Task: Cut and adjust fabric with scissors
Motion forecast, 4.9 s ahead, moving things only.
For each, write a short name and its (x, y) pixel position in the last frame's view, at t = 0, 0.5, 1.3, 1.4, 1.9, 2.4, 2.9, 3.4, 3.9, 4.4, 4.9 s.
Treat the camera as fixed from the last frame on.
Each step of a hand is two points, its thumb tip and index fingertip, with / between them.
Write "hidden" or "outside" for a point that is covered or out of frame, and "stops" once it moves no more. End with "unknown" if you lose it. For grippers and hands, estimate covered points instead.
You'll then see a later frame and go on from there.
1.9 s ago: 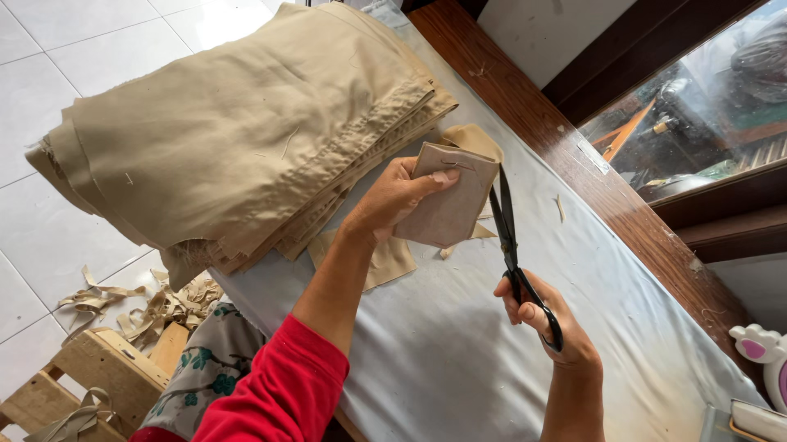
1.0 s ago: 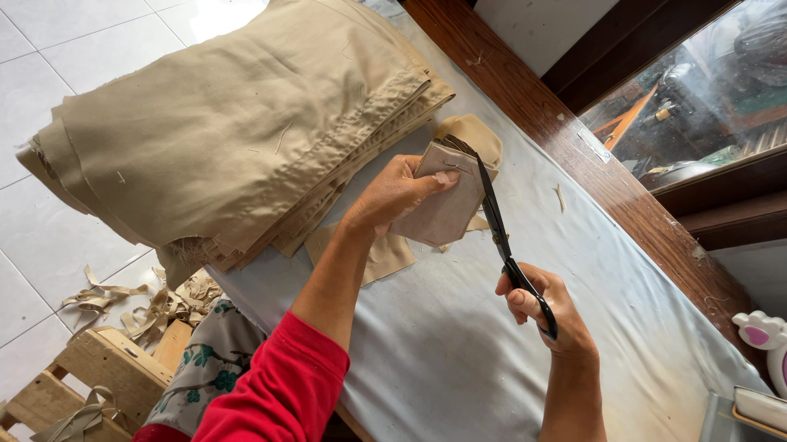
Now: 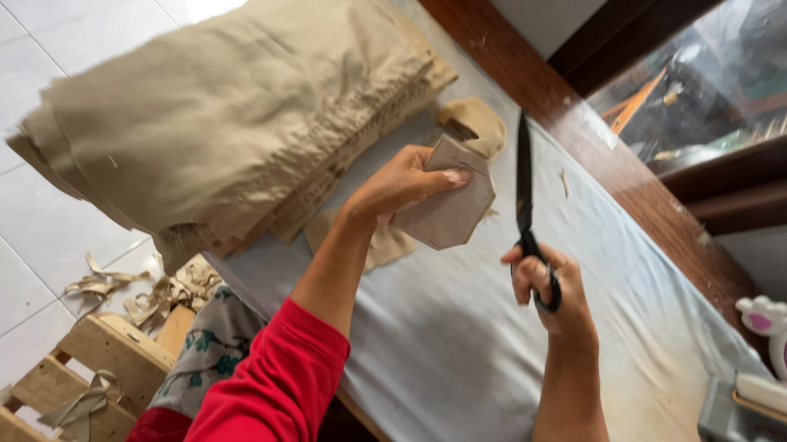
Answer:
black tailor's scissors: (526, 223) (528, 200) (588, 204) (568, 200) (501, 215) (502, 217) (496, 227) (494, 223) (501, 213) (499, 213) (495, 211)
small beige sewn fabric pocket flap: (448, 196) (464, 249) (510, 210) (490, 179) (445, 122) (440, 122) (397, 98) (424, 112) (447, 134) stops
left hand: (466, 182)/(459, 185) (498, 245)/(493, 239) (512, 216)/(514, 199) (483, 182)/(487, 170) (437, 130)/(444, 115) (432, 128)/(437, 115) (389, 105)/(406, 99) (418, 119)/(423, 108) (440, 136)/(440, 125) stops
right hand: (523, 257)/(511, 259) (505, 243)/(511, 259) (544, 233)/(535, 261) (548, 240)/(521, 245) (500, 264)/(483, 268) (501, 265)/(488, 274) (508, 274)/(491, 285) (500, 270)/(485, 280) (500, 257)/(487, 267) (495, 256)/(483, 264) (485, 256)/(483, 272)

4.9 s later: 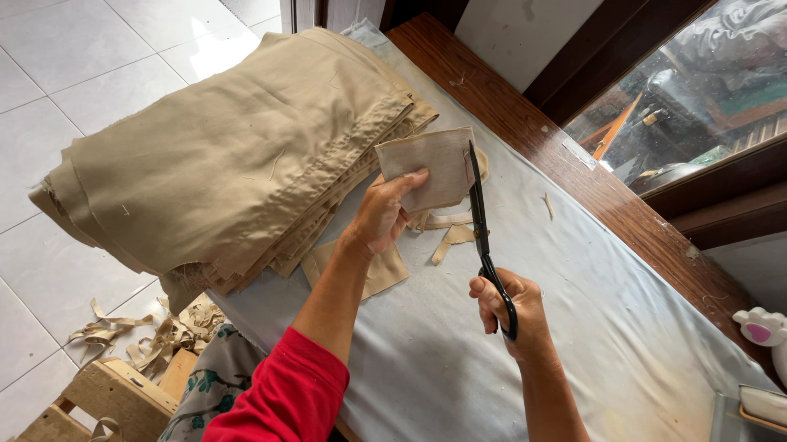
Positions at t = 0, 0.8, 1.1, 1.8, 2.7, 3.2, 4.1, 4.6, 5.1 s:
black tailor's scissors: (481, 238) (484, 237) (486, 236) (475, 307) (484, 296) stops
small beige sewn fabric pocket flap: (428, 169) (437, 179) (440, 182) (450, 162) (440, 153) (433, 146) (434, 149) (440, 153) (439, 153)
left hand: (425, 169)/(422, 163) (436, 180)/(437, 172) (438, 183)/(445, 174) (446, 177)/(456, 170) (449, 180)/(451, 169) (449, 183)/(448, 173) (446, 175)/(452, 174) (449, 182)/(456, 175) (449, 182)/(456, 178)
right hand: (475, 281)/(474, 297) (473, 278)/(472, 294) (477, 276)/(475, 293) (469, 356)/(471, 365) (480, 340)/(479, 357) (477, 342)/(477, 358) (477, 340)/(479, 358) (474, 338)/(484, 359) (474, 338)/(486, 360)

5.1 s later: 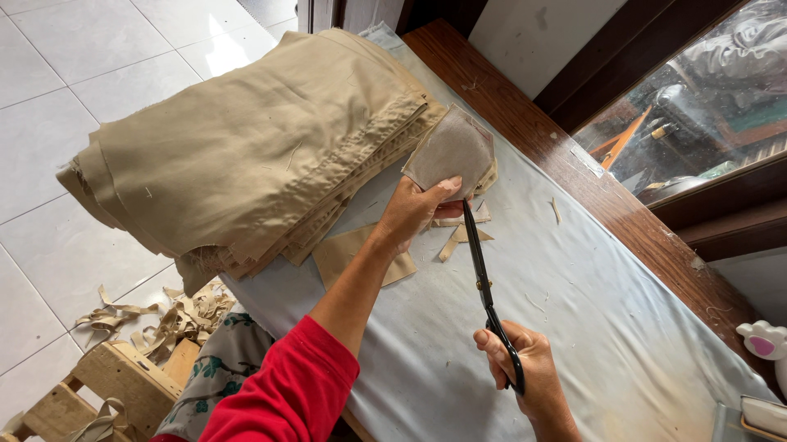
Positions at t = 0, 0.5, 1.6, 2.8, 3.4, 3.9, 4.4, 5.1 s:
black tailor's scissors: (484, 291) (482, 292) (483, 292) (471, 313) (495, 288) (490, 288) stops
right hand: (477, 334)/(488, 357) (476, 338)/(490, 359) (475, 334)/(487, 355) (480, 374)/(471, 367) (497, 333)/(480, 336) (491, 327)/(482, 346) (482, 329)/(483, 345) (477, 329)/(487, 350)

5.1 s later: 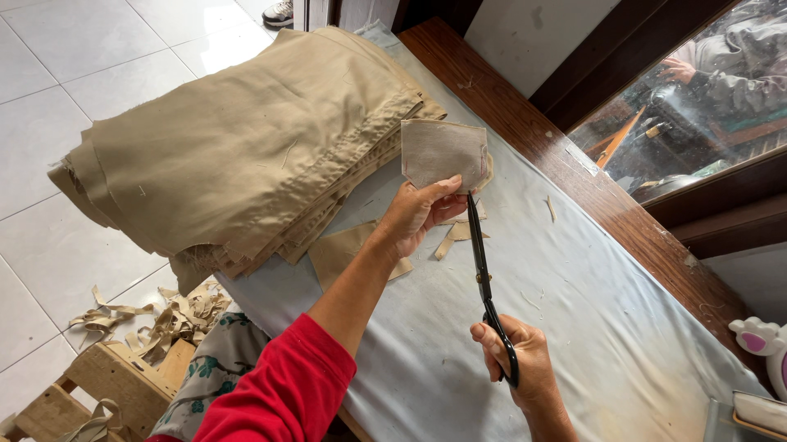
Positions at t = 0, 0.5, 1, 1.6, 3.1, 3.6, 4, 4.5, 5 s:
black tailor's scissors: (484, 285) (483, 287) (483, 285) (484, 288) (585, 311) stops
small beige sewn fabric pocket flap: (443, 156) (441, 155) (442, 156) (444, 161) (491, 214) (465, 213) (477, 215) (480, 205) (490, 219)
left hand: (459, 180)/(467, 179) (454, 177)/(461, 182) (457, 178)/(464, 176) (458, 179)/(465, 178) (485, 214)/(482, 217) (474, 205)/(454, 220) (477, 214)/(463, 194) (485, 210)/(479, 218) (501, 229)/(496, 211)
right hand: (473, 328)/(483, 348) (476, 330)/(480, 345) (476, 327)/(486, 348) (474, 329)/(485, 352) (521, 224)/(521, 221) (471, 233)/(477, 226) (495, 230)/(497, 237) (488, 229)/(486, 235) (518, 220)/(516, 219)

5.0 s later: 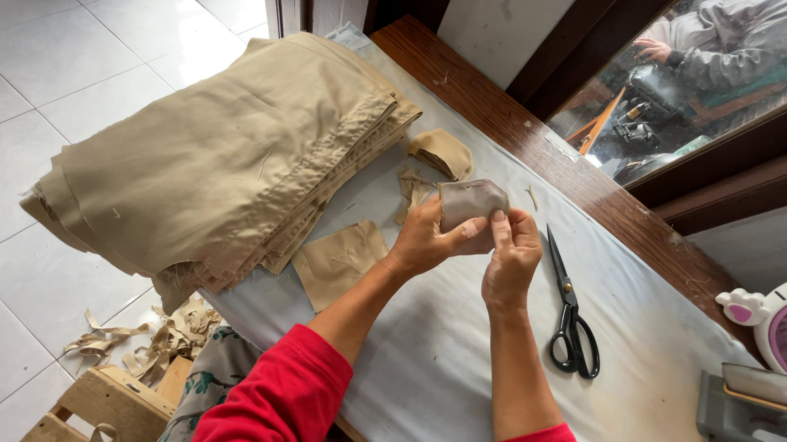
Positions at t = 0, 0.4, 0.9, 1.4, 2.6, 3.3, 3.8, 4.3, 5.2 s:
small beige sewn fabric pocket flap: (471, 214) (468, 212) (474, 214) (474, 231) (476, 229) (468, 228) (442, 213) (441, 213) (412, 198)
left hand: (482, 223)/(476, 205) (498, 215)/(484, 199) (483, 211)/(479, 204) (482, 233)/(482, 220) (474, 227)/(458, 234) (475, 230)/(451, 240) (452, 213)/(436, 206) (443, 209)/(441, 193) (411, 174)/(406, 175)
right hand: (499, 213)/(497, 211) (495, 212)/(501, 211) (497, 213)/(504, 209) (491, 221)/(474, 218) (475, 230)/(480, 226) (475, 231)/(489, 223) (448, 232)/(456, 232) (446, 240)/(453, 238) (445, 227)/(448, 229)

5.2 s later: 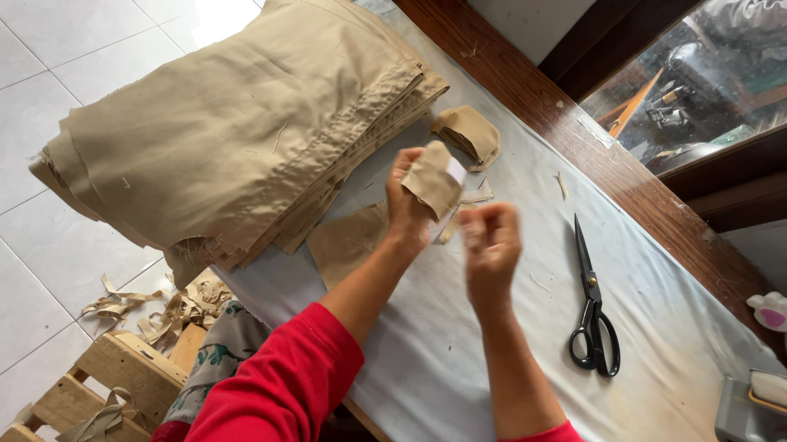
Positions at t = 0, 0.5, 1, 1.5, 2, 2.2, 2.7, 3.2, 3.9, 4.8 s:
small beige sewn fabric pocket flap: (434, 179) (466, 195) (502, 211) (487, 203) (486, 211) (485, 192) (505, 209) (515, 214) (467, 195) (479, 210)
left hand: (435, 154)/(430, 154) (466, 179)/(458, 167) (487, 208)/(487, 205) (489, 189)/(479, 163) (488, 185)/(495, 185) (466, 163)/(479, 160) (492, 189)/(500, 173) (491, 207)/(498, 191) (455, 163)/(463, 157) (480, 185)/(467, 192)
right hand: (468, 213)/(471, 215) (477, 210)/(482, 218) (498, 212)/(514, 213) (488, 218)/(505, 214) (503, 209)/(530, 184) (520, 196)/(523, 200) (525, 197)/(509, 206) (527, 212)/(541, 242) (455, 230)/(447, 226) (509, 205)/(502, 202)

